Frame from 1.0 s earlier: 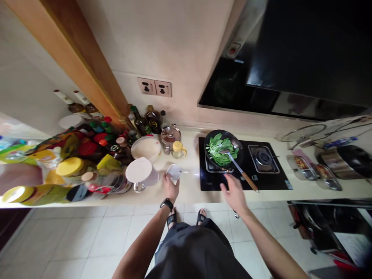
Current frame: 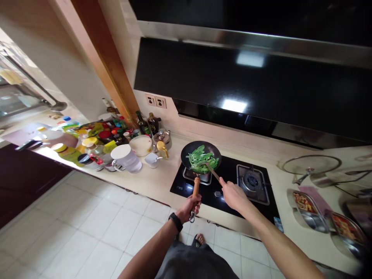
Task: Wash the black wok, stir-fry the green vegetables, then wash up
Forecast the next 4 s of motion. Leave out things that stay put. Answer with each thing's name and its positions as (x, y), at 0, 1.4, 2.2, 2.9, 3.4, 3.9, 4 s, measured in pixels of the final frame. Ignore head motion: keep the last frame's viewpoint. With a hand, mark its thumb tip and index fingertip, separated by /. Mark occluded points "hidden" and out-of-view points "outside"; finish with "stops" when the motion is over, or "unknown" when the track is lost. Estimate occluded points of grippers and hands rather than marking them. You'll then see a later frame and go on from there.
black wok with wooden handle: (201, 158) (199, 160) (202, 169) (201, 164) stops
metal spatula with wooden handle: (216, 176) (239, 169) (220, 178) (222, 191) (207, 175) (213, 176) (213, 175)
green leafy vegetables: (201, 159) (197, 162) (196, 173) (201, 168) stops
left hand: (201, 198)/(198, 198) (195, 213)/(186, 211) (183, 221)/(176, 218) (197, 208)/(190, 205) (198, 212)/(191, 209) stops
right hand: (227, 190)/(220, 179) (245, 192)/(242, 183) (228, 181)/(226, 184) (238, 210)/(228, 198) (217, 190)/(213, 181) (217, 188)/(215, 179) (215, 186)/(214, 178)

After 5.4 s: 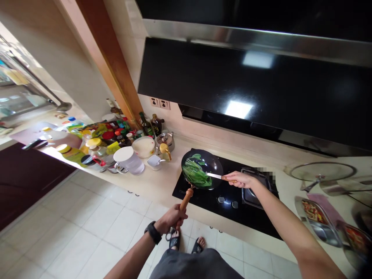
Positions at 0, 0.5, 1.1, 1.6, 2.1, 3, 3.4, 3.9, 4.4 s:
metal spatula with wooden handle: (216, 176) (225, 196) (217, 183) (213, 178) (215, 190) (215, 173) (226, 190) (217, 176) (215, 180)
left hand: (191, 216)/(183, 212) (194, 220)/(185, 215) (195, 222)/(188, 217) stops
right hand: (225, 178)/(222, 180) (244, 220)/(233, 205) (224, 197)/(221, 189) (219, 190)/(217, 182) (223, 203)/(218, 193) (224, 176)/(222, 178) (240, 206)/(231, 196) (222, 186)/(219, 178) (222, 193)/(218, 185)

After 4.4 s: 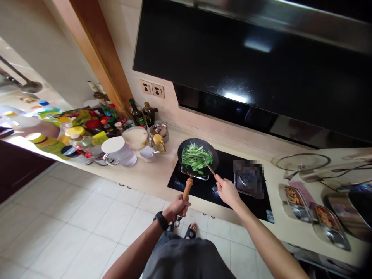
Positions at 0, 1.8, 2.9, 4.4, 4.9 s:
metal spatula with wooden handle: (211, 170) (214, 166) (218, 172) (211, 159) (225, 177)
green leafy vegetables: (196, 157) (195, 155) (203, 158) (196, 161) (203, 164)
left hand: (193, 203)/(186, 199) (196, 200)/(191, 197) (200, 202)/(197, 196) (187, 202)/(186, 193) (194, 204)/(192, 197)
right hand: (218, 182)/(214, 174) (220, 176)/(219, 169) (233, 182)/(224, 175) (223, 159)/(218, 161) (243, 192)/(233, 184)

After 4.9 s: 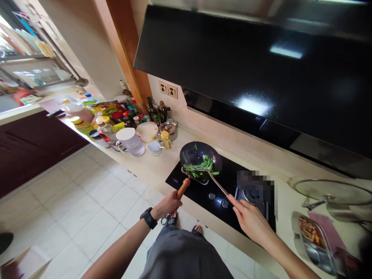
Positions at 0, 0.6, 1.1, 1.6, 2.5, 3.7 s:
metal spatula with wooden handle: (220, 186) (210, 170) (211, 172) (209, 175) (214, 181) (212, 172)
green leafy vegetables: (199, 167) (199, 154) (198, 162) (197, 165) (198, 160) (199, 162)
right hand: (236, 207)/(227, 196) (216, 187)/(213, 178) (217, 187)/(215, 178) (215, 186)/(213, 177) (223, 197)/(217, 185) (227, 184)/(219, 177)

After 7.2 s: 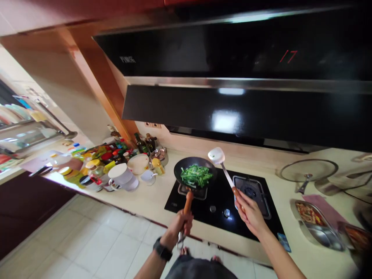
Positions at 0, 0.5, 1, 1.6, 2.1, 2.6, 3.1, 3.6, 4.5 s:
black wok with wooden handle: (195, 173) (192, 182) (193, 183) (191, 178) stops
metal spatula with wooden handle: (228, 177) (232, 177) (218, 186) (206, 195) (205, 186) (207, 176) (205, 193) (200, 186) (202, 184)
green leafy vegetables: (196, 175) (193, 171) (192, 183) (185, 185) (189, 176) (190, 178) (190, 180) (193, 178) (194, 180)
left hand: (192, 224)/(186, 223) (191, 225)/(192, 218) (188, 243)/(182, 239) (187, 235)/(182, 231) (188, 236)/(182, 232) (187, 233)/(180, 229) (185, 231)/(179, 228) (174, 249)/(169, 243) (182, 243)/(177, 238)
right hand: (238, 200)/(233, 192) (243, 198)/(238, 191) (222, 195)/(221, 193) (220, 210)/(213, 202) (215, 200)/(209, 190) (217, 190)/(212, 180) (223, 209)/(214, 198) (216, 198)/(209, 189) (215, 200)/(209, 189)

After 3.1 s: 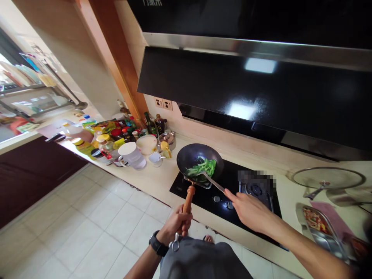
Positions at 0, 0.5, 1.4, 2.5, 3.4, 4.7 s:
black wok with wooden handle: (200, 163) (204, 167) (203, 165) (196, 163) (196, 159) (202, 152)
metal spatula with wooden handle: (216, 184) (211, 176) (213, 174) (230, 180) (220, 186) (230, 164)
green leafy vegetables: (202, 168) (205, 167) (205, 169) (198, 168) (195, 163) (201, 156)
left hand: (193, 217)/(187, 212) (182, 232)/(177, 224) (191, 228)/(185, 221) (188, 222)/(182, 218) (190, 214)/(185, 210) (197, 199)/(190, 199)
right hand: (235, 203)/(225, 191) (228, 191)/(220, 180) (226, 193)/(220, 180) (247, 196)/(236, 184) (239, 204)/(228, 190) (242, 185)/(235, 176)

